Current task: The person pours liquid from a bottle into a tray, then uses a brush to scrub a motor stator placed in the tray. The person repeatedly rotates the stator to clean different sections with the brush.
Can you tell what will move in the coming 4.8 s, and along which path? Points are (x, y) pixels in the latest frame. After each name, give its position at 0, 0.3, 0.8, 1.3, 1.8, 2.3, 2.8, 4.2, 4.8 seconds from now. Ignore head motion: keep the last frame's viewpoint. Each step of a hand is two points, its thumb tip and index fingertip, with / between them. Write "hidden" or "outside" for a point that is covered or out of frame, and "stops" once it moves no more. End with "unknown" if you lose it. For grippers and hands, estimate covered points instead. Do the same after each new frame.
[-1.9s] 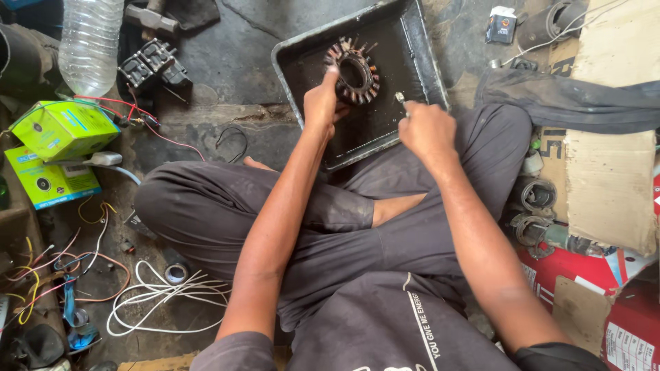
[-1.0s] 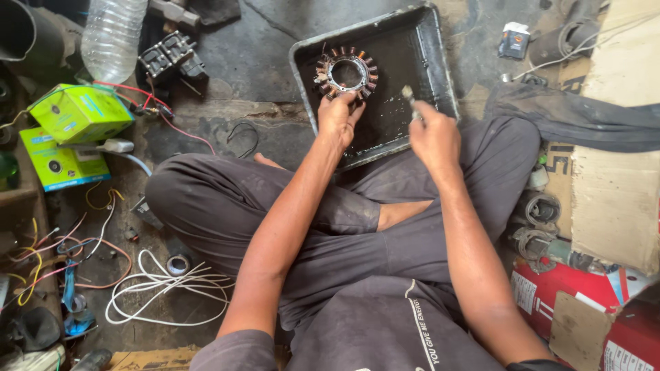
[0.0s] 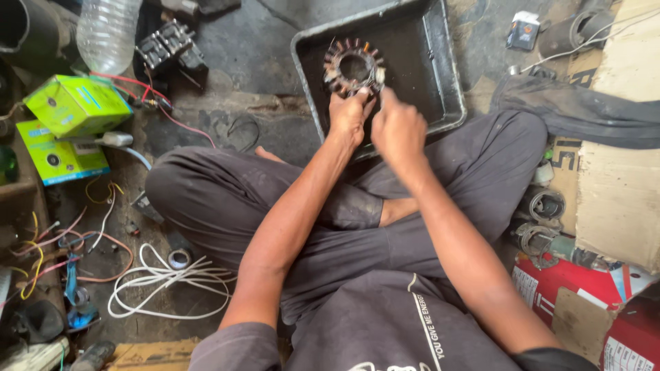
ring-shaped motor stator with copper coils: (354, 68) (354, 68) (352, 68) (353, 67) (358, 70) (360, 70) (359, 68) (370, 88) (365, 82)
small scrubbing brush: (382, 88) (382, 86) (379, 91) (402, 115) (378, 98) (380, 95) (426, 90) (356, 105) (357, 105)
left hand: (366, 88)/(354, 76) (366, 87)/(358, 76) (365, 87)/(355, 78) (346, 71)/(359, 76) (357, 80)/(363, 84) (360, 82)/(365, 84) (363, 84)/(355, 78) (337, 69)/(358, 72) (333, 69)/(356, 70)
right hand: (381, 113)/(382, 97) (382, 112)/(382, 101) (382, 117)/(385, 101) (404, 128)/(401, 111) (379, 123)/(381, 107) (382, 125)/(382, 103) (427, 104)/(424, 89) (360, 122)/(358, 96) (366, 123)/(362, 99)

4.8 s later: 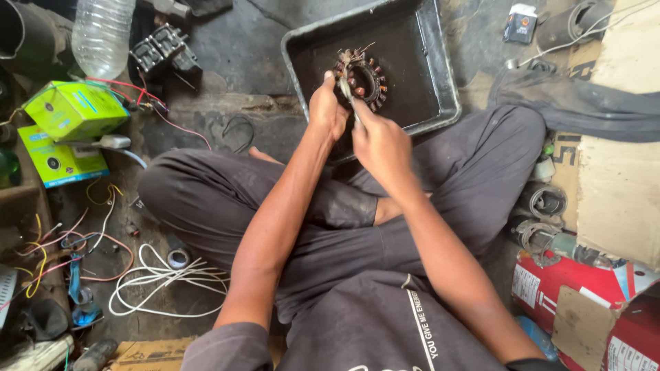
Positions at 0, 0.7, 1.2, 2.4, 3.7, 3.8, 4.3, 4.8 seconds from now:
small scrubbing brush: (351, 103) (353, 104) (350, 87) (369, 115) (370, 107) (393, 105) (366, 107) (353, 92)
left hand: (328, 68)/(352, 68) (329, 63)/(352, 67) (333, 63)/(356, 68) (353, 73)/(350, 56) (355, 71)/(352, 55) (355, 71)/(351, 57) (338, 64)/(354, 68) (341, 67)/(352, 62)
right hand: (360, 121)/(355, 97) (359, 119)/(356, 100) (355, 106)/(353, 85) (371, 118)/(366, 99) (373, 114)/(367, 100) (395, 115)/(392, 102) (374, 125)/(370, 106) (359, 118)/(355, 97)

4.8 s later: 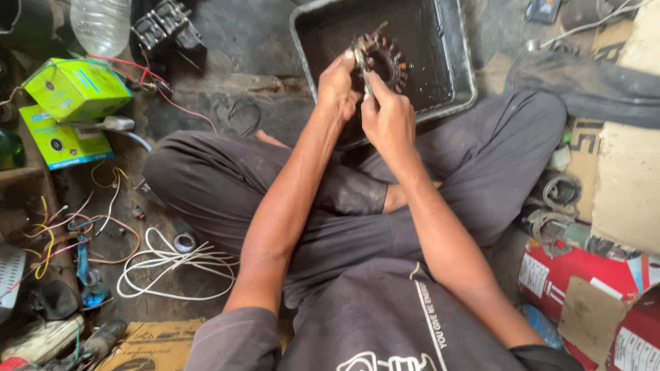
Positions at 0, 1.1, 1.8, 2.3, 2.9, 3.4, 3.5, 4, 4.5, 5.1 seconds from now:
ring-shaped motor stator with copper coils: (378, 65) (377, 67) (367, 54) (372, 53) (372, 64) (373, 62) (371, 66) (369, 68) (370, 74) (378, 56)
small scrubbing brush: (364, 74) (369, 91) (396, 110) (401, 107) (362, 93) (364, 70) (357, 88) (361, 86) (357, 92) (414, 95)
left hand: (351, 48)/(362, 43) (352, 45)/(363, 41) (341, 23)/(357, 20) (346, 27)/(358, 16) (346, 41)/(360, 33) (346, 45)/(360, 37) (347, 41)/(362, 41) (346, 39)/(353, 33) (342, 46)/(348, 41) (374, 63)/(365, 35)
right hand: (369, 101)/(366, 79) (377, 108)/(373, 82) (407, 115)/(400, 104) (404, 111)/(403, 97) (370, 103)/(368, 79) (367, 101)/(366, 74) (363, 111)/(361, 82) (365, 108)/(362, 84) (362, 111)/(358, 87) (412, 111)/(414, 99)

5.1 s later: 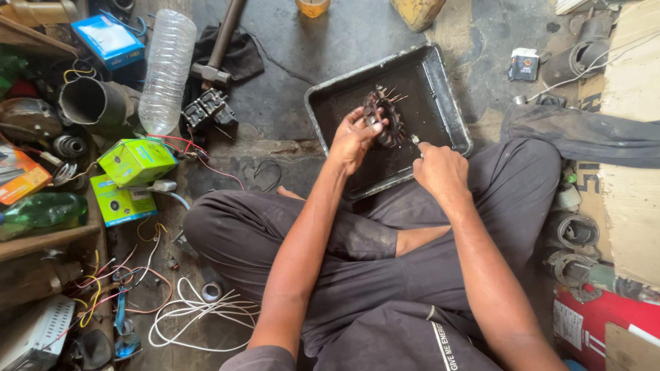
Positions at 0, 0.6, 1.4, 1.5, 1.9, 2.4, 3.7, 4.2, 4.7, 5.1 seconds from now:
small scrubbing brush: (419, 147) (373, 135) (368, 133) (370, 141) (374, 136) (372, 128) (411, 165) (373, 135) (373, 135) (373, 127)
left hand: (379, 123)/(371, 101) (356, 106)/(371, 110) (358, 110)/(372, 114) (358, 110)/(372, 114) (360, 111)/(373, 113) (358, 110)/(371, 112) (351, 101)/(361, 90) (354, 105)/(367, 102) stops
right hand: (419, 162)/(420, 151) (377, 147)/(374, 129) (373, 151)/(373, 130) (373, 152)/(374, 127) (376, 150)/(376, 129) (370, 148)/(372, 130) (410, 170)/(409, 160) (377, 150)/(374, 130) stops

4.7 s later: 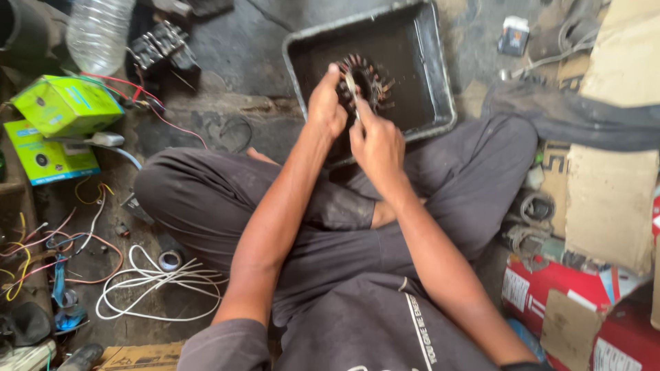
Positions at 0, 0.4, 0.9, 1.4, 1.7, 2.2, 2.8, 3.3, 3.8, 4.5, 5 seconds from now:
ring-shaped motor stator with copper coils: (359, 82) (360, 83) (358, 86) (351, 70) (357, 77) (360, 74) (361, 81) (360, 79) (357, 74) (361, 81) (364, 76)
small scrubbing brush: (355, 98) (355, 89) (351, 101) (396, 115) (370, 100) (353, 85) (353, 104) (356, 83) (417, 106) (355, 107) (360, 88)
left hand: (334, 61)/(348, 64) (335, 64)/(351, 65) (332, 60)/(349, 61) (322, 59)/(333, 47) (332, 61)/(343, 46) (336, 66)/(344, 50) (335, 66)/(346, 52) (337, 68)/(347, 53) (327, 59)/(342, 60) (335, 65)/(349, 67) (341, 63)/(353, 66)
right hand: (356, 120)/(356, 95) (358, 116)/(355, 93) (355, 119)/(353, 95) (396, 125)/(398, 121) (377, 122)/(374, 103) (356, 108)/(355, 84) (355, 120)/(354, 94) (355, 113)/(356, 87) (413, 117)/(415, 106) (358, 126)/(356, 101) (365, 112)/(362, 89)

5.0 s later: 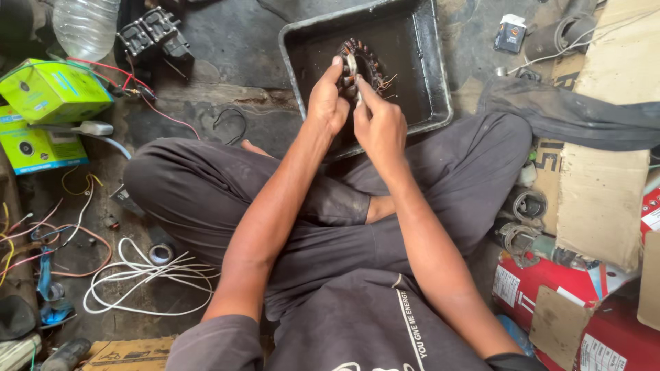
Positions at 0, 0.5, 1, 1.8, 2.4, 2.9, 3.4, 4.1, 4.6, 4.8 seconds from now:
ring-shaped motor stator with copper coils: (361, 70) (353, 70) (343, 64) (353, 65) (364, 62) (342, 66) (359, 68) (368, 62) (367, 62) (357, 53)
small scrubbing brush: (357, 81) (422, 116) (368, 99) (395, 104) (413, 111) (379, 116) (405, 101) (346, 86) (343, 95) (392, 103)
left hand: (338, 56)/(349, 59) (325, 49)/(341, 47) (310, 59)/(328, 55) (333, 53)/(342, 49) (360, 95)/(380, 80) (333, 71)/(311, 52) (323, 45)/(351, 52) (327, 51)/(358, 60) (324, 53)/(349, 53) (320, 42)/(344, 40)
right hand: (362, 107)/(359, 83) (420, 123)/(420, 110) (373, 115)/(373, 94) (398, 119)/(397, 102) (412, 121)/(412, 110) (384, 123)/(380, 111) (406, 114)/(405, 96) (348, 113)/(349, 86) (349, 122)/(348, 94) (396, 121)/(395, 98)

